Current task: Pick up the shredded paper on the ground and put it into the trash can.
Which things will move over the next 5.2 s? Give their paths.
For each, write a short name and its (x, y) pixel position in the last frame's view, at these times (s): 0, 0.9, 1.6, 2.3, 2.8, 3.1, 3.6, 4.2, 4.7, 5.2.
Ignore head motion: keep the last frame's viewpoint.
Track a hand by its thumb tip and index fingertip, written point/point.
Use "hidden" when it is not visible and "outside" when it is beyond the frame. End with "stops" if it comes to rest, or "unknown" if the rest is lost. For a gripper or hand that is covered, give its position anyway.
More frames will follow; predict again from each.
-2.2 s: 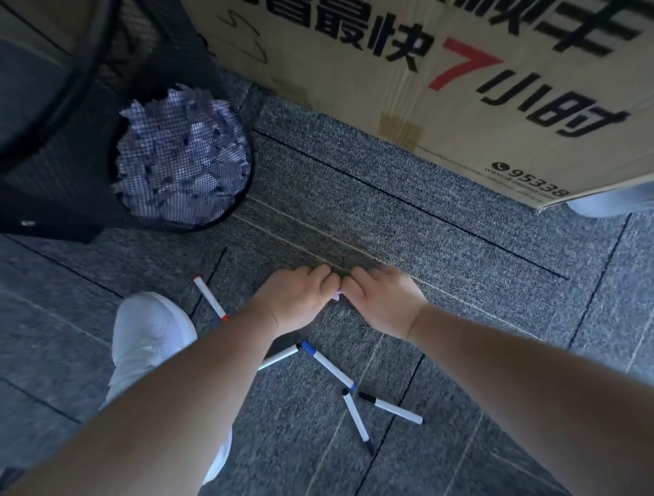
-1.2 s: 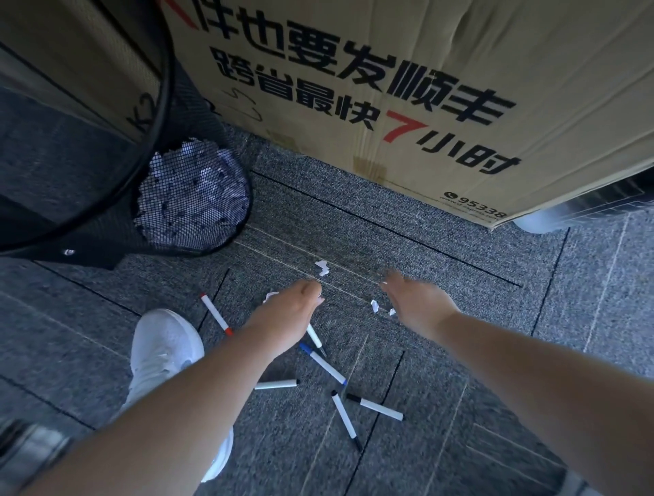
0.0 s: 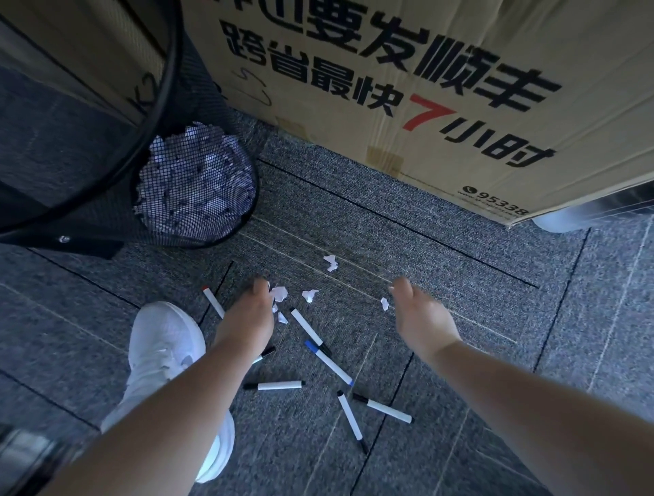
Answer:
bunch of white paper scraps: (278, 296) (282, 288) (265, 310) (268, 316) (272, 312) (274, 310) hidden hidden (272, 297) hidden
left hand: (263, 295)/(262, 287) (291, 298)/(270, 282) (272, 292)/(267, 294) (291, 327)/(269, 315) (269, 317)/(277, 302) (261, 317)/(276, 301) (288, 293)/(283, 300) (292, 306)/(283, 303) (267, 302)/(267, 303) (263, 305)/(275, 288)
right hand: (407, 308)/(398, 294) (398, 305)/(391, 296) (335, 259)/(337, 255) (329, 266)/(336, 262) (293, 293)/(314, 297) (310, 304)/(319, 302) (316, 283)/(329, 290) (326, 305)/(335, 305) (328, 303)/(340, 304) (333, 307)/(338, 311)

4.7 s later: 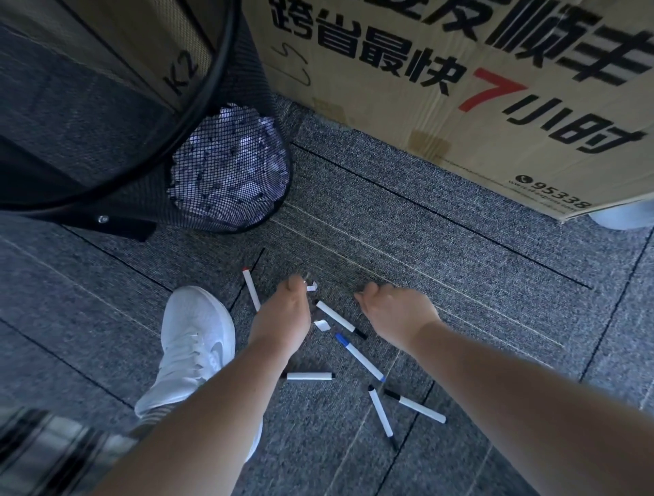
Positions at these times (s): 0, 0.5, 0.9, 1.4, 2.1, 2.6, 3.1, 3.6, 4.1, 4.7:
bunch of white paper scraps: (311, 286) hidden hidden hidden hidden hidden hidden (312, 335) (285, 315) (308, 346)
left hand: (298, 291)/(298, 292) (293, 293)/(305, 277) (315, 310)/(309, 311) (325, 323)/(313, 324) (303, 292)/(296, 302) (312, 358)/(311, 357) (298, 362)/(311, 340) (308, 335)/(299, 347) (282, 316)/(269, 328) (302, 346)/(287, 355)
right hand: (361, 295)/(372, 296) (366, 299)/(370, 304) (365, 290)/(372, 293) (353, 293)/(373, 294) (380, 275)/(389, 279) (382, 277)/(393, 288) (371, 280)/(381, 293) (321, 290)/(333, 298) (330, 296)/(329, 295) (329, 300)/(331, 311)

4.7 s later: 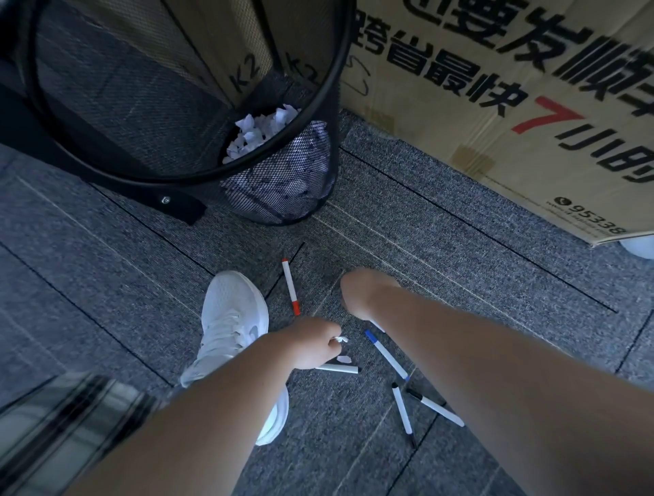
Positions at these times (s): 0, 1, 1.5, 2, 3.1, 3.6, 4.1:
bunch of white paper scraps: (341, 339) (336, 350) (334, 355) (330, 331) (347, 228) (172, 0) hidden
left hand: (334, 338)/(323, 345) (328, 364)/(330, 367) (330, 350)/(320, 358) (326, 329)/(315, 336) (352, 213)/(321, 233) (183, 13)/(123, 12) (176, 43)/(171, 69)
right hand: (361, 298)/(363, 308) (376, 269)/(389, 286) (345, 287)/(359, 296) (348, 293)/(355, 304) (410, 169)/(447, 179) outside (244, 22)/(248, 25)

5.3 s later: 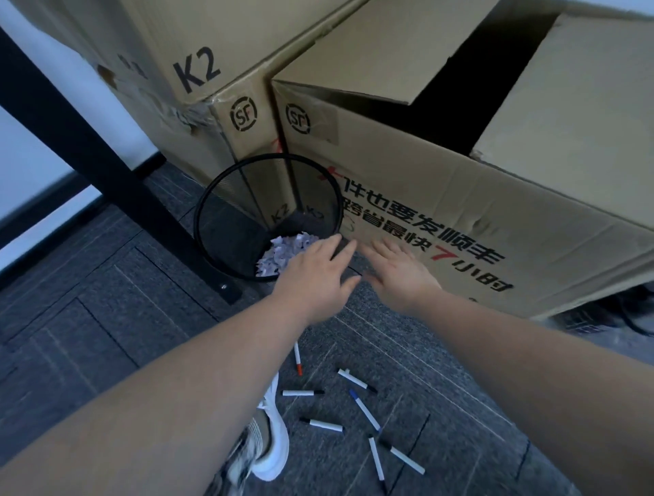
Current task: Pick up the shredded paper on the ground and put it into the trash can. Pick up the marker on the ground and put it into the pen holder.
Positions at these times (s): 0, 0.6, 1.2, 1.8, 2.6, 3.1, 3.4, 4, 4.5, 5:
white marker with black cap: (357, 380) (357, 380) (357, 380) (357, 380) (357, 380) (357, 380) (357, 380) (357, 380) (357, 380) (351, 361)
left hand: (359, 270)/(353, 232) (344, 353)/(341, 328) (337, 352)/(332, 325) (334, 347)/(330, 319) (332, 284)/(331, 248) (277, 243)/(269, 216) (281, 251)/(273, 222) (346, 315)/(337, 283) (318, 348)/(310, 324) (312, 342)/(302, 323)
right hand: (363, 269)/(360, 240) (362, 358)/(349, 341) (350, 369)/(341, 361) (362, 356)/(359, 357) (332, 209)/(331, 213) (310, 219)/(306, 220) (312, 225)/(312, 222) (376, 313)/(375, 304) (348, 372)/(349, 356) (349, 361)/(351, 358)

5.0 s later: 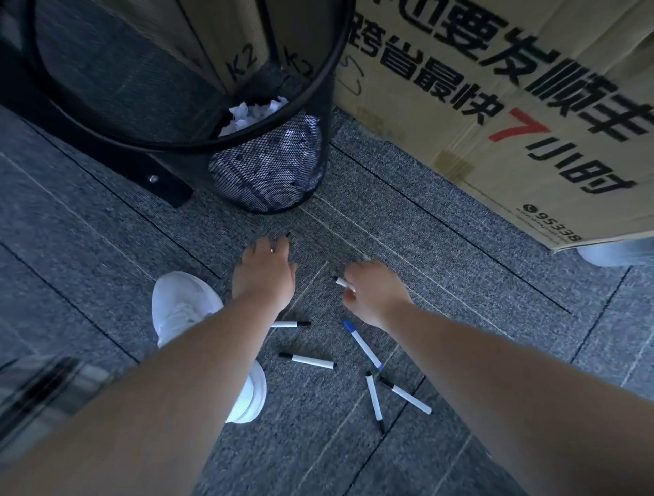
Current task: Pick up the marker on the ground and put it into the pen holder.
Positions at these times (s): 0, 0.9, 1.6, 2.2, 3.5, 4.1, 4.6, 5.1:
white marker with blue cap: (363, 344) (353, 320) (392, 351) hidden hidden hidden hidden hidden
white marker with black cap: (308, 360) (308, 360) (331, 367) (326, 364) hidden hidden hidden hidden
white marker with black cap: (407, 396) (407, 396) (407, 396) (396, 354) hidden hidden hidden hidden
left hand: (293, 260)/(279, 234) (302, 291)/(300, 267) (335, 332)/(340, 324) (326, 366)/(324, 336) (352, 229)/(333, 233) unknown
right hand: (344, 286)/(347, 280) (364, 325)/(355, 307) (382, 380)/(392, 351) (386, 355)/(395, 356) (414, 275)/(404, 271) unknown

